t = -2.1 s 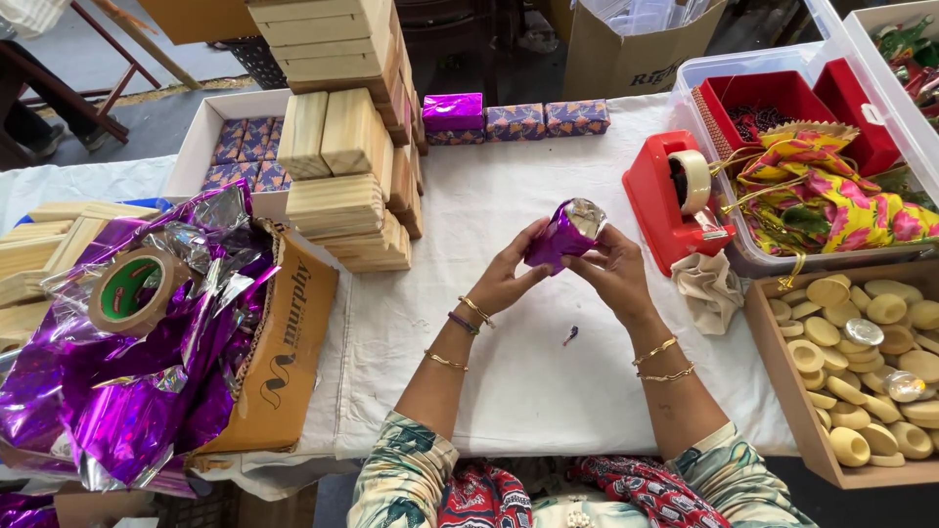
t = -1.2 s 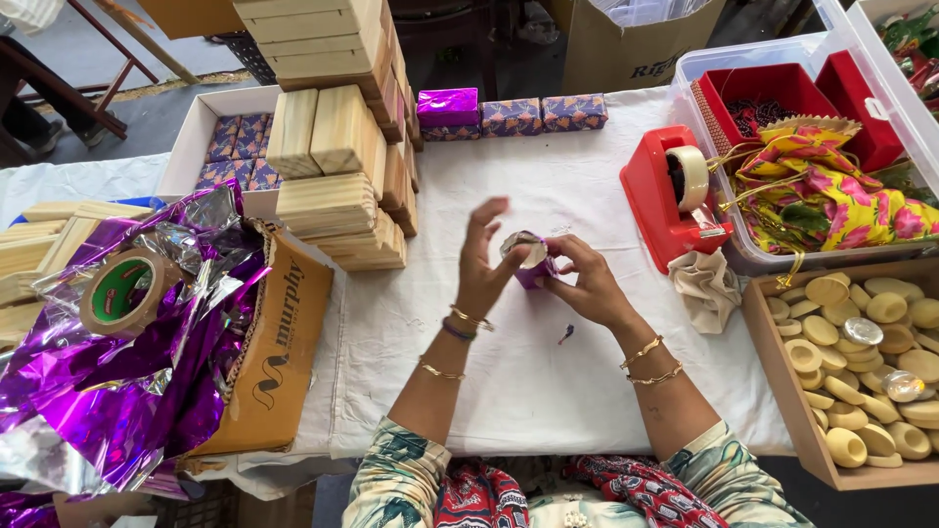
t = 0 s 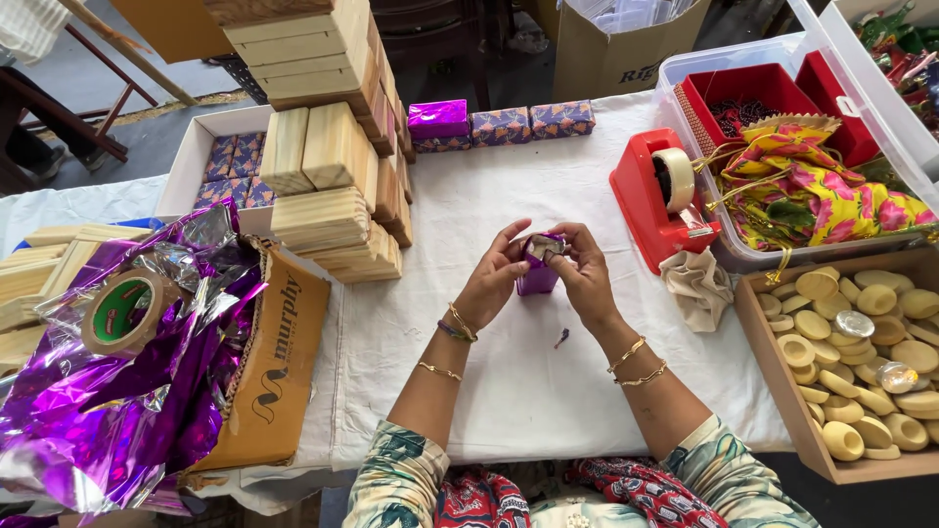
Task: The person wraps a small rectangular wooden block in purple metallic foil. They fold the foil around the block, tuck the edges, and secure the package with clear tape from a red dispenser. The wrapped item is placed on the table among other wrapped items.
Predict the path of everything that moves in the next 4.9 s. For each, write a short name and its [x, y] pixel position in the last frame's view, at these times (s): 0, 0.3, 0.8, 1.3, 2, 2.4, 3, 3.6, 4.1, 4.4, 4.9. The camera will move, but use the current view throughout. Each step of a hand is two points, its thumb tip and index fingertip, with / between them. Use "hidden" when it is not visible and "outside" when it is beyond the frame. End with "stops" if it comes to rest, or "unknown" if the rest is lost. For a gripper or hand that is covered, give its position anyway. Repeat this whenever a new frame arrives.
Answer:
left hand: [522, 262]/[526, 221] [536, 259]/[527, 234] [526, 251]/[518, 237] [511, 257]/[502, 223] [521, 258]/[513, 233] [522, 270]/[514, 233] [528, 266]/[527, 253] [514, 255]/[505, 240] [513, 258]/[502, 222] [519, 264]/[503, 229] [524, 263]/[529, 255]
right hand: [548, 259]/[549, 237] [540, 259]/[545, 240] [540, 261]/[538, 248] [535, 269]/[533, 253] [537, 263]/[536, 251] [536, 264]/[533, 253] [534, 261]/[554, 249] [532, 260]/[546, 253] [537, 259]/[547, 256] [543, 257]/[540, 257] [542, 259]/[536, 252]

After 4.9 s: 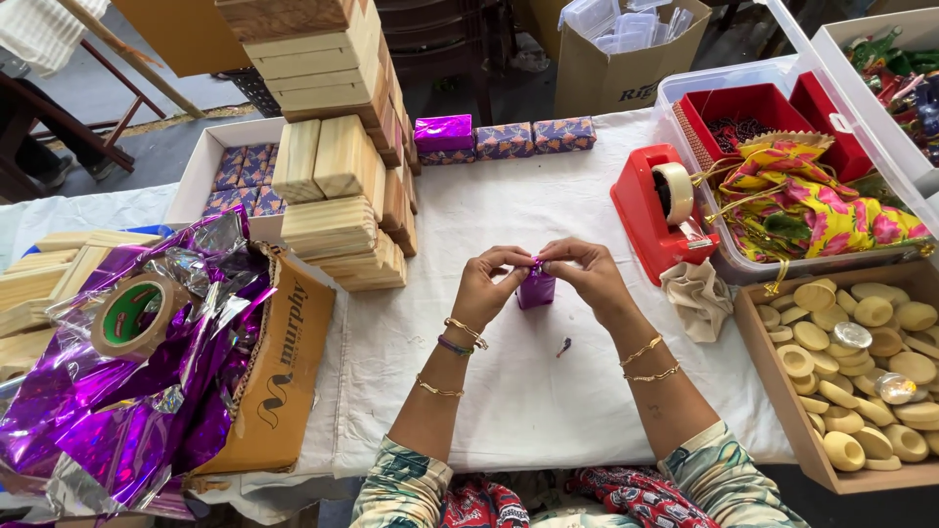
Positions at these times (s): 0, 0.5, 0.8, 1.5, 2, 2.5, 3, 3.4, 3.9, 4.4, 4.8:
strip of clear tape: hidden hidden hidden [691, 223] [694, 234] [699, 237] [664, 275] [555, 254] [545, 259] hidden hidden
right hand: [546, 267]/[540, 260] [545, 277]/[542, 267] [563, 265]/[563, 248] [700, 228]/[710, 229] [707, 241]/[740, 220] [702, 251]/[731, 231] [672, 270]/[670, 261] [559, 272]/[580, 245] [539, 262]/[574, 245] [548, 261]/[562, 257] [541, 292]/[538, 253]

